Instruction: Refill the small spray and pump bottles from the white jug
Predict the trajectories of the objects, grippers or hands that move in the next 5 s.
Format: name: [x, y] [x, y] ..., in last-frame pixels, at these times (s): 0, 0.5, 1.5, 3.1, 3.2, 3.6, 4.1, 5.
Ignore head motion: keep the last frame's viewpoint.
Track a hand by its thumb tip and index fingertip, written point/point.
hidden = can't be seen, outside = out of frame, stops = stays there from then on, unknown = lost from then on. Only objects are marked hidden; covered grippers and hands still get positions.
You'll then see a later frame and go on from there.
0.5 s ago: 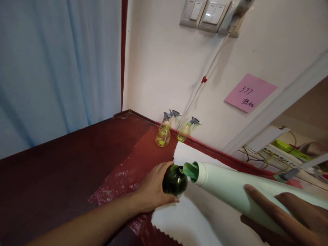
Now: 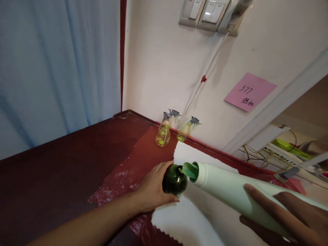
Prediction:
black pump head with tube: hidden hidden [298, 231] hidden [291, 200] [240, 160] [189, 164] [185, 164]
left hand: [178, 202]/[175, 163] [179, 201]/[174, 162] [174, 189]/[170, 158] [174, 190]/[171, 160] [175, 192]/[171, 160] [178, 196]/[173, 161] [178, 198]/[174, 161] [179, 200]/[176, 161]

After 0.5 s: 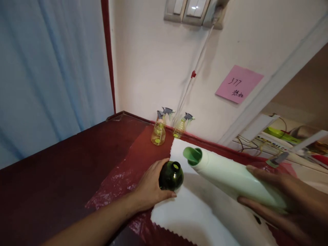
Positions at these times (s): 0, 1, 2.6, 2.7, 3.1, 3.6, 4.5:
black pump head with tube: hidden [286, 212] hidden [275, 184] [227, 152] [182, 161] [179, 161]
left hand: [176, 197]/[170, 160] [171, 186]/[166, 156] [172, 187]/[167, 158] [173, 188]/[167, 158] [175, 192]/[169, 158] [175, 194]/[170, 159] [176, 196]/[172, 159]

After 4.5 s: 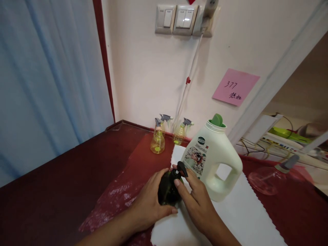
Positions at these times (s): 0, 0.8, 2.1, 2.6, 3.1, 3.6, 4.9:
right hand: [177, 179]/[171, 172] [179, 180]/[176, 165] [176, 180]/[180, 165] [175, 180]/[180, 166] [175, 182]/[179, 166] [176, 183]/[179, 169] [172, 184]/[177, 167]

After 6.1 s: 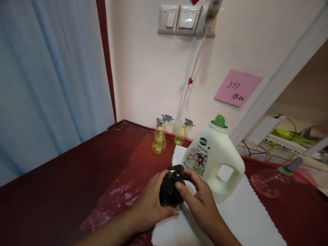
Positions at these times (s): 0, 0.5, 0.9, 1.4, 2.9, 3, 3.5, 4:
left hand: [180, 216]/[172, 173] [179, 215]/[171, 172] [179, 216]/[172, 172] [180, 215]/[172, 172] [182, 222]/[173, 175] [181, 223]/[173, 176] [179, 220]/[171, 174] [180, 219]/[172, 173]

